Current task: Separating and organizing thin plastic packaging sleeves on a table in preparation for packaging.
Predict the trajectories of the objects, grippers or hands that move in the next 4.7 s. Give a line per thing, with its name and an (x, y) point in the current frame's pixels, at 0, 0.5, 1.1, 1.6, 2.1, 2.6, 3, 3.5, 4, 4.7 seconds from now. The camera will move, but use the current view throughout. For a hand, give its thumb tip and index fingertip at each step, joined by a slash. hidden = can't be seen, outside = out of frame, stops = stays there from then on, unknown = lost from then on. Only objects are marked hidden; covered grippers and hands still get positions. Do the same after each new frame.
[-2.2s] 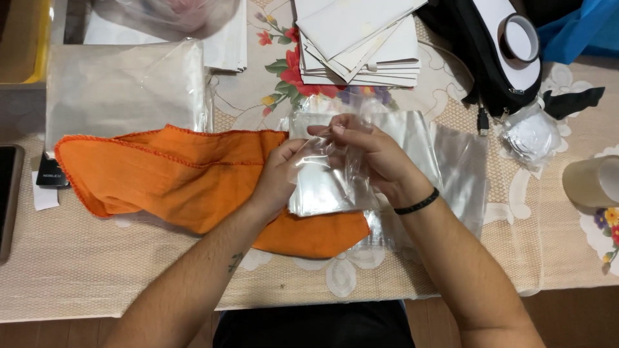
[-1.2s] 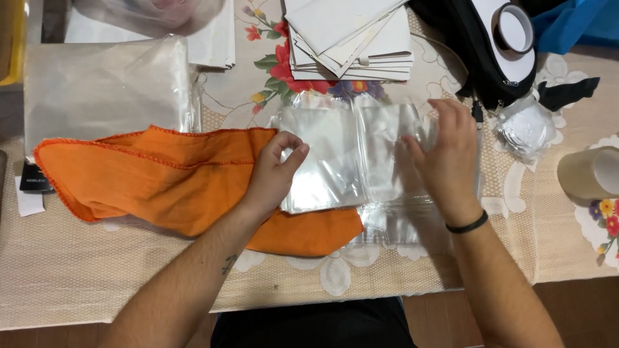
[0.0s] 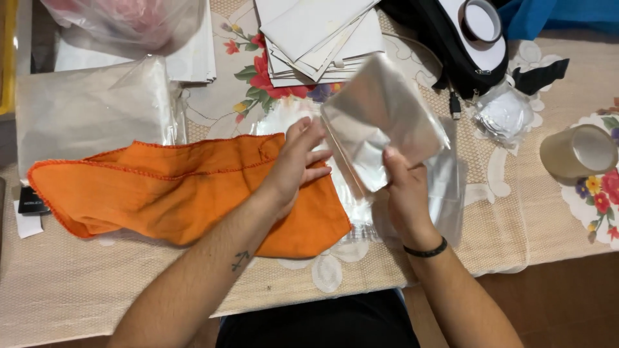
stack of clear plastic sleeves: (384, 124) (346, 128) (294, 154) (279, 172) (281, 173) (281, 175) (272, 188) (271, 182) (278, 177) (278, 180)
left hand: (320, 120)/(310, 122) (327, 128)/(326, 126) (286, 147)/(288, 128) (277, 161)/(282, 148) (284, 164)/(284, 152) (283, 163)/(286, 150) (284, 167)/(283, 152) (280, 163)/(282, 151) (283, 162)/(286, 150) (285, 162)/(280, 146)
right hand: (391, 151)/(387, 149) (342, 153)/(340, 144) (376, 150)/(358, 148) (342, 176)/(343, 171) (334, 155)/(329, 153) (340, 159)/(340, 159) (344, 154)/(347, 160) (353, 140)/(347, 149) (375, 125)/(364, 129) (311, 155)/(315, 152)

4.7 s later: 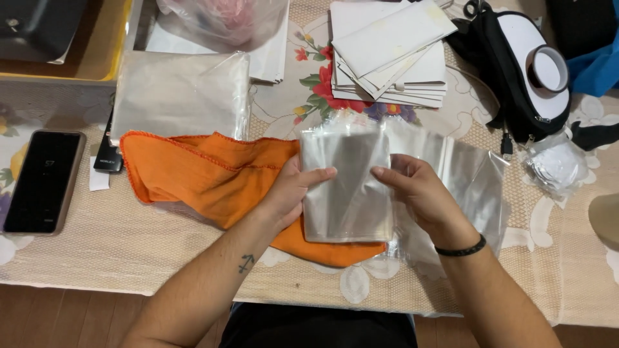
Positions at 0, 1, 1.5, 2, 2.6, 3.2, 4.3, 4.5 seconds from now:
stack of clear plastic sleeves: (346, 186) (337, 190) (328, 213) (340, 215) (330, 189) (332, 187) (335, 167) (339, 169)
single clear plastic sleeve: hidden (396, 144) (440, 230) (415, 259) (390, 242) (390, 241) (393, 243) (387, 236)
left hand: (337, 170)/(332, 155) (291, 175)/(318, 165) (299, 179)/(329, 172) (329, 192)/(329, 182) (326, 199)/(327, 182) (326, 206)/(324, 185) (336, 169)/(336, 163) (337, 182)/(338, 172)
right hand: (365, 168)/(366, 167) (447, 82)/(419, 86) (435, 189)/(424, 189) (381, 220)/(375, 233) (356, 209)/(355, 204) (363, 205)/(373, 197) (354, 184)/(385, 206) (359, 191)/(369, 208)

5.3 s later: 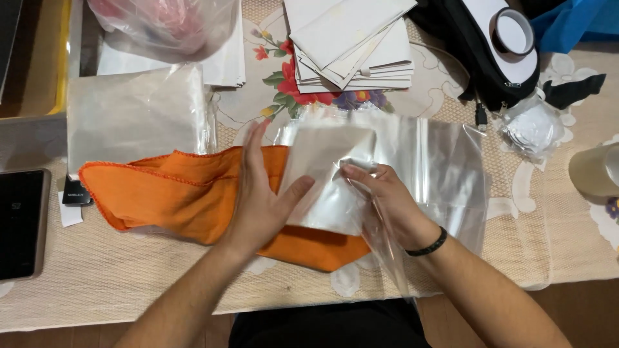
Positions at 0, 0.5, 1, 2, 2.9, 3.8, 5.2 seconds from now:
stack of clear plastic sleeves: (327, 179) (354, 165) (481, 132) (485, 211) (460, 185) (420, 109) (337, 193)
single clear plastic sleeve: (387, 246) (352, 249) (312, 208) (316, 222) (338, 219) (342, 265) hidden
left hand: (315, 171)/(262, 124) (330, 231)/(321, 230) (298, 205)/(288, 212) (330, 165)/(296, 188) (285, 233)/(290, 219) (290, 269)/(355, 315) (320, 158)/(297, 123)
right hand: (342, 165)/(343, 172) (371, 160)/(366, 162) (516, 154)/(490, 116) (497, 170)/(469, 141) (486, 168)/(450, 138) (459, 127)/(433, 89) (354, 181)/(352, 188)

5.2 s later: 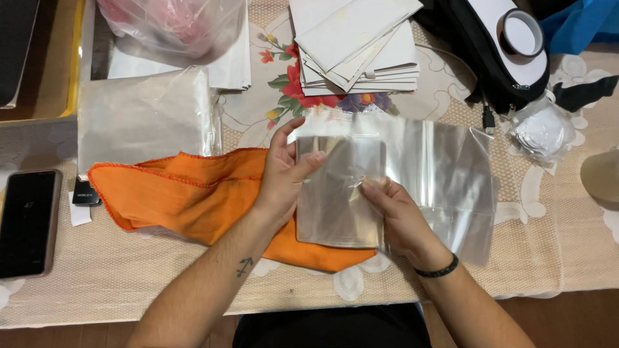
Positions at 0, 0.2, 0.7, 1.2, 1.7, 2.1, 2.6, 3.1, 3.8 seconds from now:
stack of clear plastic sleeves: (340, 191) (338, 191) (328, 191) (323, 229) (318, 236) (318, 225) (305, 211) (289, 177) (304, 147)
left hand: (324, 156)/(302, 121) (323, 159)/(300, 118) (308, 206)/(285, 140) (319, 242)/(328, 221) (313, 241)/(326, 226) (312, 234)/(309, 199) (294, 227)/(300, 212) (275, 199)/(276, 173) (293, 172)/(293, 150)
right hand: (357, 180)/(356, 187) (355, 181)/(348, 190) (346, 216)/(358, 183) (334, 239)/(351, 217) (327, 276)/(379, 184) (332, 240)/(342, 215) (342, 229)/(354, 204) (308, 186)/(314, 164) (350, 217)/(332, 175)

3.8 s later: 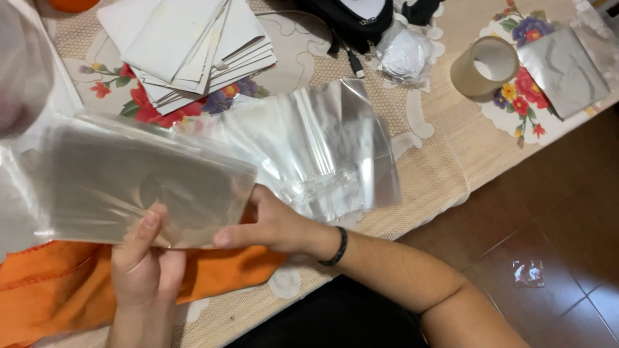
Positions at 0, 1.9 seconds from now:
stack of clear plastic sleeves: (147, 184) (488, 67)
left hand: (157, 211)/(151, 187) (338, 180)/(334, 141)
right hand: (216, 239)/(195, 198) (486, 66)/(477, 27)

